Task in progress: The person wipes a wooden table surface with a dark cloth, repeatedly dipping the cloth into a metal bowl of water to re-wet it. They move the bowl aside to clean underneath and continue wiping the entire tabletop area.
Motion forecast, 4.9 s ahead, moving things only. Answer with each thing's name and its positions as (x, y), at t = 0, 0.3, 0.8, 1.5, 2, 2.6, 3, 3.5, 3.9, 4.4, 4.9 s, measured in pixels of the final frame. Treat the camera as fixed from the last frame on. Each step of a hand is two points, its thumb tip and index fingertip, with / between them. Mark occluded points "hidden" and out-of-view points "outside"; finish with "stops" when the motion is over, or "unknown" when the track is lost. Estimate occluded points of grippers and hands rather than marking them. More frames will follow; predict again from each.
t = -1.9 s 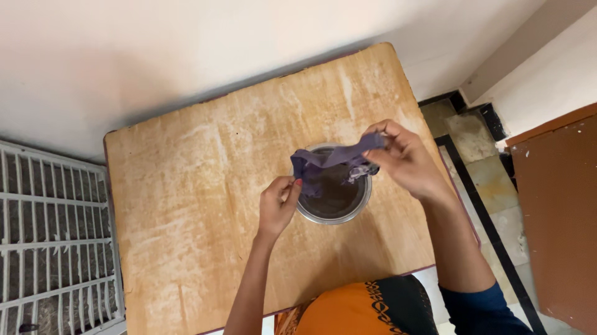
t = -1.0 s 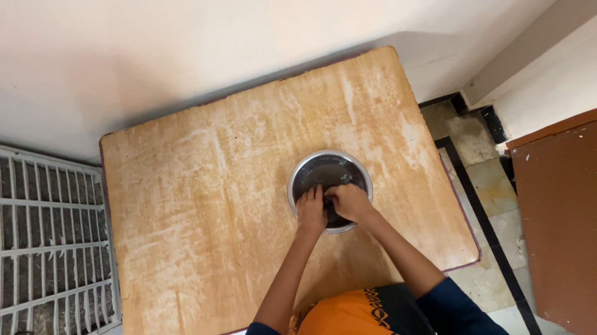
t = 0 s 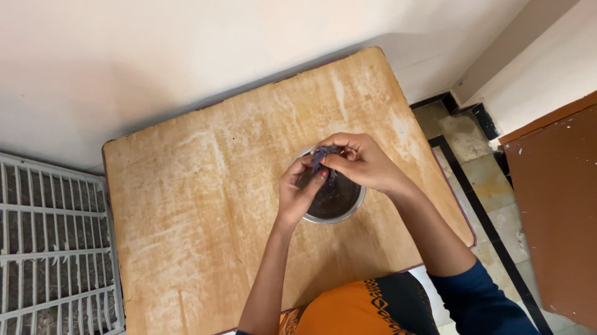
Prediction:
dark purple cloth: (325, 167) (326, 163) (327, 172) (331, 158) (317, 174) (324, 180) (327, 180) (321, 184) (321, 196) (323, 183) (325, 186)
left hand: (324, 175)/(319, 162) (314, 171)/(311, 166) (317, 181)/(313, 179) (317, 183)/(315, 178) (310, 179)/(310, 174) (315, 189)/(308, 186) (311, 193)/(300, 190) (306, 196)/(303, 189) (315, 216)/(316, 213) (316, 182)/(315, 176) (319, 183)/(321, 178)
right hand: (325, 160)/(317, 154) (326, 165)/(324, 159) (324, 161)/(324, 155) (340, 133)/(338, 133) (314, 189)/(316, 161) (327, 179)/(328, 167) (335, 176)/(332, 166) (341, 181)/(330, 173) (333, 213)/(331, 210) (339, 176)/(327, 172) (330, 186)/(320, 174)

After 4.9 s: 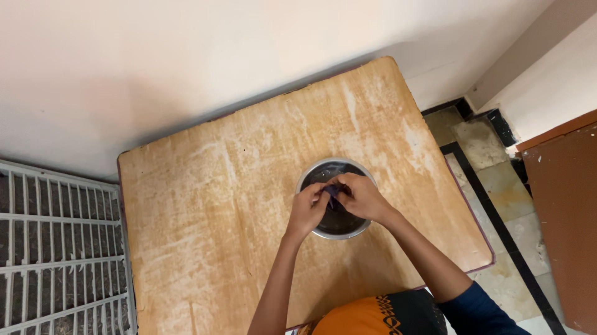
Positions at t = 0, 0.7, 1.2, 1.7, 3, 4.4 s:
left hand: (327, 191)/(330, 186) (315, 209)/(313, 196) (317, 213)/(317, 203) (329, 222)/(313, 193) (337, 200)/(331, 185) (326, 201)/(317, 186)
right hand: (339, 195)/(329, 183) (330, 206)/(329, 196) (330, 204)/(328, 196) (332, 200)/(332, 194) (336, 172)/(338, 176) (335, 165)/(332, 181)

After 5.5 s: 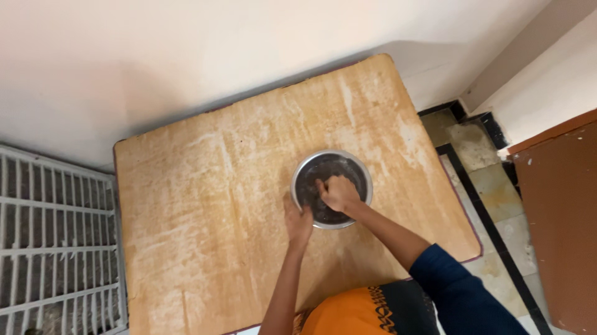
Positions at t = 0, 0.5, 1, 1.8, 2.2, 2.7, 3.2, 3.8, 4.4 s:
dark purple cloth: (326, 188) (349, 187) (376, 176) (329, 196) (319, 217) (309, 215) (286, 232) (218, 279) (207, 276)
round metal bowl: (331, 189) (345, 182) (373, 175) (381, 170) stops
left hand: (306, 205)/(289, 191) (319, 201)/(317, 196) (347, 199)/(335, 191) (326, 201)/(325, 192) (312, 214)/(309, 213) (279, 226)/(277, 214) (243, 228)/(255, 237) (197, 256)/(203, 257) (169, 262)/(183, 243)
right hand: (315, 181)/(325, 193) (342, 195)/(350, 174) (366, 173)/(371, 167) (335, 206)/(328, 187) (326, 205)/(326, 200) (302, 203)/(303, 202) (307, 239)/(302, 218) (297, 222)/(296, 211) (231, 270)/(222, 269)

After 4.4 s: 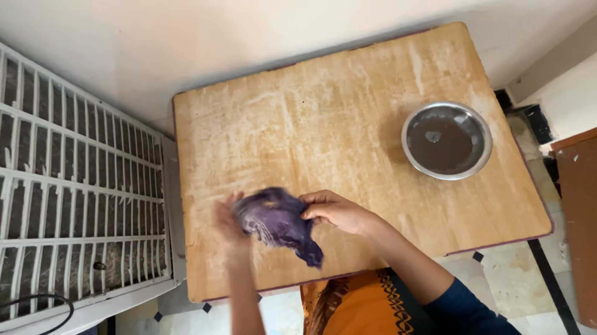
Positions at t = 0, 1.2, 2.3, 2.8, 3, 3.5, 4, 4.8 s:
dark purple cloth: (278, 221) (346, 204) (321, 209) (272, 139) (291, 154) (296, 147) (320, 103) (222, 162)
left hand: (238, 208)/(248, 193) (311, 213)/(317, 216) (289, 208)/(277, 200) (253, 168)/(253, 163) (272, 193)/(272, 184) (297, 164)/(288, 149) (217, 153)/(206, 144) (191, 154)/(181, 145)
right hand: (304, 215)/(294, 214) (374, 198)/(352, 187) (342, 189)/(339, 179) (312, 153)/(302, 143) (319, 177)/(319, 162) (292, 150)/(296, 128) (305, 90)/(327, 79) (212, 181)/(205, 165)

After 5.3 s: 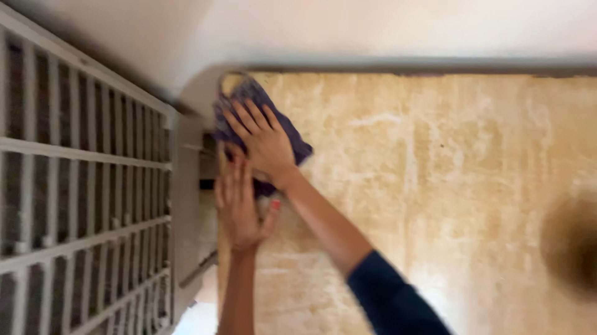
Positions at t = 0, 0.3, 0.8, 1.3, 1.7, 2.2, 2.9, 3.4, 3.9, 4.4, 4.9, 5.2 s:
dark purple cloth: (258, 133) (289, 139) (445, 122) (536, 145) (457, 164) (484, 119) (452, 170) (457, 205) (475, 104) (493, 146) (508, 180) (360, 129)
left hand: (278, 198)/(246, 162) (269, 197)/(244, 167) (437, 192)/(427, 162) (456, 205)/(436, 162) (457, 194)/(425, 148) (458, 198)/(433, 150) (452, 191)/(423, 148) (451, 196)/(423, 152) (452, 194)/(426, 154) (447, 192)/(421, 150) (371, 214)/(354, 190) (308, 235)/(290, 210)
right hand: (230, 148)/(227, 112) (271, 132)/(276, 98) (437, 106)/(475, 78) (520, 122)/(574, 123) (438, 174)/(447, 144) (452, 128)/(471, 97) (423, 181)/(431, 153) (427, 216)/(437, 188) (457, 95)/(481, 70) (466, 147)/(481, 123) (481, 167)/(506, 149) (337, 134)/(347, 109)

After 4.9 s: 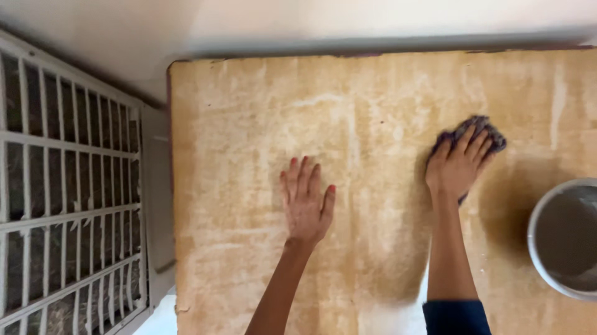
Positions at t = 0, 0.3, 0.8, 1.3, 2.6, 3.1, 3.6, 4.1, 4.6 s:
dark purple cloth: (465, 152) (324, 106) (211, 236) (371, 175) (381, 116) (379, 194) (380, 149) (376, 118) (233, 167)
left hand: (333, 186)/(318, 164) (274, 207)/(257, 185) (235, 224)/(210, 209) (392, 202)/(377, 168) (377, 119)/(372, 89) (383, 209)/(374, 177) (400, 161)/(381, 128) (390, 129)/(380, 100) (240, 176)/(232, 154)
right hand: (441, 140)/(464, 122) (303, 111)/(311, 86) (207, 257)/(193, 232) (359, 193)/(362, 165) (381, 122)/(385, 93) (388, 214)/(393, 184) (385, 156)/(391, 125) (370, 132)/(387, 99) (233, 181)/(226, 155)

